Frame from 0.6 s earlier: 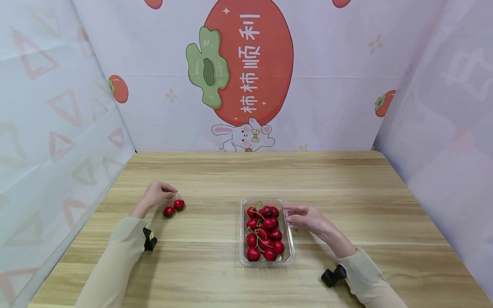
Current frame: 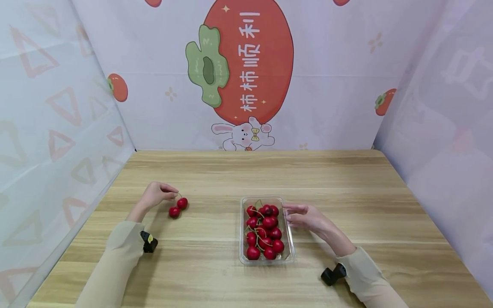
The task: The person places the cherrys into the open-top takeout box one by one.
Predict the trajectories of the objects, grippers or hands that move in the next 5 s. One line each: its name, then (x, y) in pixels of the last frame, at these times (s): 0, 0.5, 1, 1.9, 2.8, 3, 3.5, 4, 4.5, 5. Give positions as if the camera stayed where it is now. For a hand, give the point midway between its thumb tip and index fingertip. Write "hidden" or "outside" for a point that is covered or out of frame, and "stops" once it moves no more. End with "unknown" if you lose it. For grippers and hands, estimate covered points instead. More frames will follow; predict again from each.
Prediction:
pair of red cherries: (178, 208) (183, 205) (189, 204) (205, 204) (224, 208) (228, 209) (240, 215) (250, 221) (258, 229) (261, 236)
left hand: (174, 194) (178, 192) (184, 190) (200, 190) (221, 193) (226, 194) (238, 198) (248, 206) (257, 213) (262, 220)

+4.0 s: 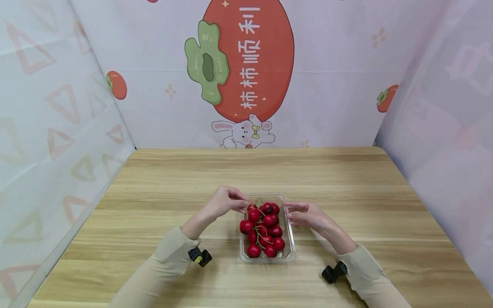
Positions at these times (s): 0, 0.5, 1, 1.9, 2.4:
pair of red cherries: (250, 220) (258, 228) (261, 234) (263, 237) (266, 238)
left hand: (249, 204) (258, 212) (263, 219) stops

